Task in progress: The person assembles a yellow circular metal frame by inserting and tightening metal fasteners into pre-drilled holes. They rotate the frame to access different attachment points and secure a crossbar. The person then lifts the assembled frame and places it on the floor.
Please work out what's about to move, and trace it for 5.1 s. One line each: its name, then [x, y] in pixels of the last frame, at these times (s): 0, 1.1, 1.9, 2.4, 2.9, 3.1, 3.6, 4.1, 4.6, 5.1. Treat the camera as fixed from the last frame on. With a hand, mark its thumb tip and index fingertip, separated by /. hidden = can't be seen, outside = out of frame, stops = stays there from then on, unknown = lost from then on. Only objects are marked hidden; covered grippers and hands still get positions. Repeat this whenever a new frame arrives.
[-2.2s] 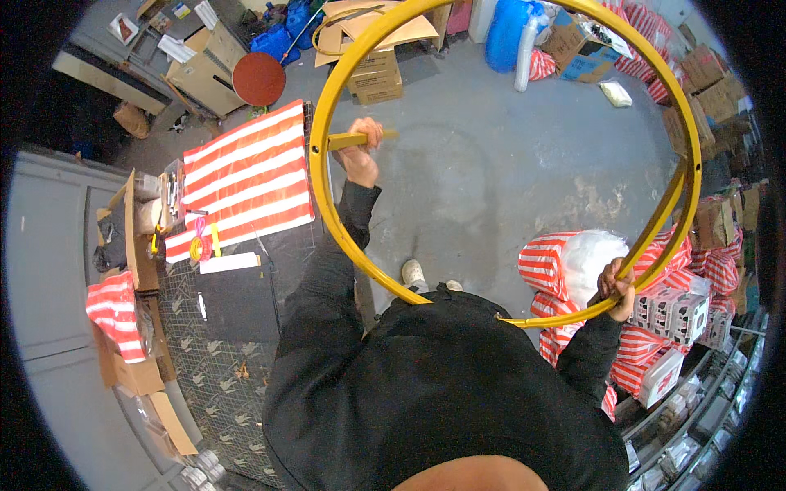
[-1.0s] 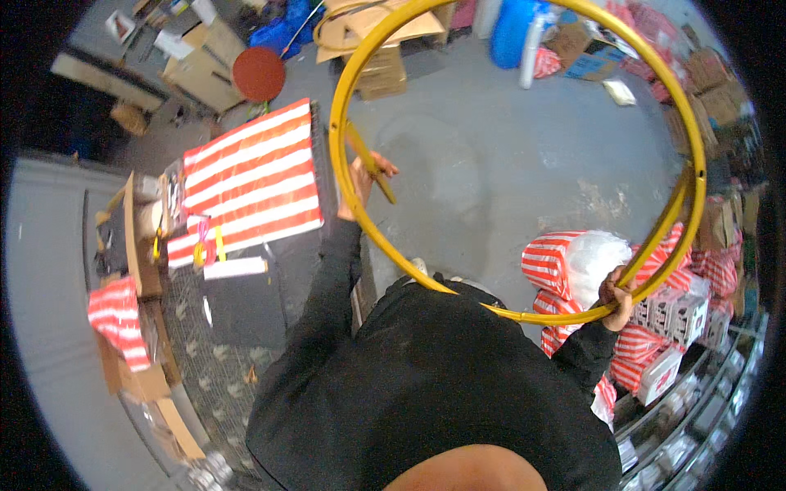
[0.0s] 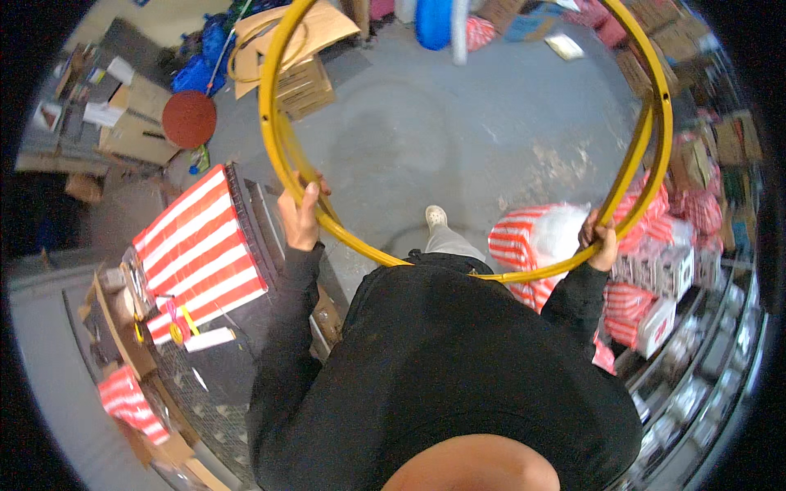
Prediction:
large yellow metal ring with hinged bars: [467, 104] [287, 52] [189, 96] [189, 129] [185, 149] [190, 135] [234, 87] [276, 65] [281, 62] [235, 43]
smaller thin yellow metal ring: [268, 49] [268, 49] [268, 49] [268, 49] [268, 49] [268, 49] [268, 49] [268, 49] [267, 48] [214, 30]
long knife with dark handle: [260, 32] [260, 32] [260, 32] [260, 32] [260, 32] [269, 31] outside [348, 4] [355, 27] [341, 25]
left hand: [313, 186]/[316, 177] [219, 133]/[217, 135] [166, 138]/[159, 149] [163, 151]/[156, 166] [141, 164]/[141, 175] [141, 155]/[142, 161] [183, 115]/[184, 121] [232, 82]/[236, 89] [236, 80]/[242, 86] [203, 63]/[199, 69]
right hand: [599, 227]/[591, 222] [388, 26]/[381, 34] [320, 70]/[330, 74] [271, 67]/[273, 64] [261, 60]/[256, 53] [261, 59]/[260, 55] [272, 2]/outside outside [345, 16]/[354, 14] [326, 13]/[334, 8]

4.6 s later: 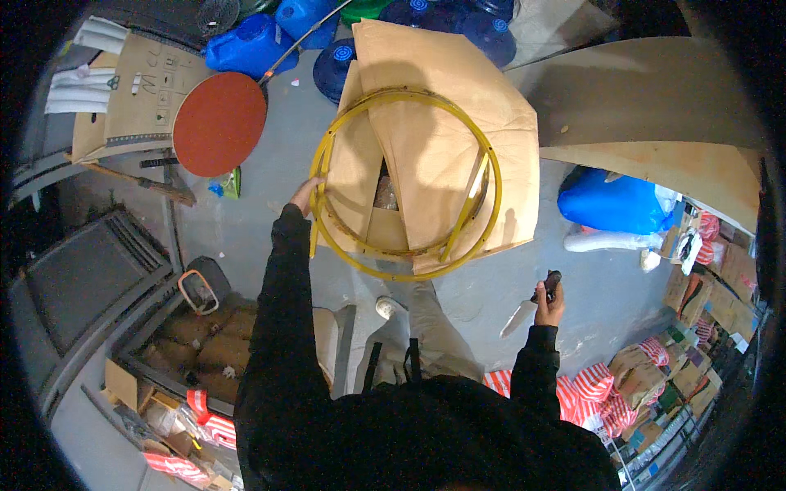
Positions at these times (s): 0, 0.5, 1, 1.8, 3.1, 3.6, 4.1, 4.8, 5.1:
large yellow metal ring with hinged bars: [407, 187] [359, 216] [207, 326] [200, 353] [210, 287] [221, 260] [221, 222] [214, 243] [209, 223]
smaller thin yellow metal ring: [403, 172] [322, 203] [124, 405] [173, 390] [198, 296] [219, 264] [218, 230] [213, 249] [208, 226]
long knife with dark handle: [531, 303] [524, 268] [431, 167] [457, 151] [457, 151] hidden hidden hidden hidden
left hand: [320, 176]/[327, 179] [273, 238]/[259, 222] [180, 388]/[153, 379] [184, 381]/[163, 371] [222, 321]/[208, 322] [236, 300]/[232, 308] [235, 269]/[232, 277] [228, 272]/[226, 283] [209, 236]/[205, 249]
right hand: [540, 284]/[549, 275] [529, 237]/[543, 222] [406, 166]/[408, 135] [403, 220]/[413, 210] [294, 195]/[309, 199] [344, 88]/[340, 99] [304, 91]/[310, 99] [324, 69]/[330, 78] [317, 38]/[323, 46]

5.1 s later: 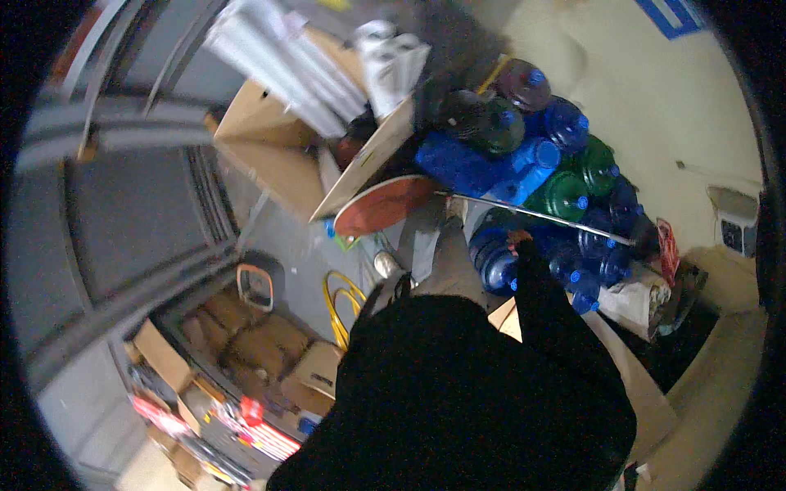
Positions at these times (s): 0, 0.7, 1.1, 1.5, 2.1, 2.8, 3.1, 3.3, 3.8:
large yellow metal ring with hinged bars: [346, 307] [401, 270] [418, 250] [411, 265] [370, 297] [307, 327] [281, 346] [259, 366] [288, 387]
smaller thin yellow metal ring: [348, 313] [410, 279] [427, 257] [420, 272] [375, 305] [302, 328] [274, 349] [263, 371] [284, 388]
straight yellow metal bar: [493, 76] [493, 76] [495, 76] [501, 77] [498, 180] [341, 324] [297, 382] [272, 403] [250, 405]
left hand: [347, 322]/[331, 322] [437, 141]/[419, 125] [446, 134]/[426, 118] [443, 149]/[422, 129] [377, 260]/[355, 238] [302, 358]/[275, 350] [288, 377]/[262, 378] [285, 389]/[261, 389] [289, 380]/[266, 379]
right hand: [507, 226]/[503, 229] [485, 97]/[489, 101] [471, 95]/[477, 102] [485, 94]/[490, 102] [476, 202]/[475, 204] [336, 297]/[331, 290] [315, 346]/[311, 342] [277, 350]/[283, 352] [254, 362]/[246, 358]

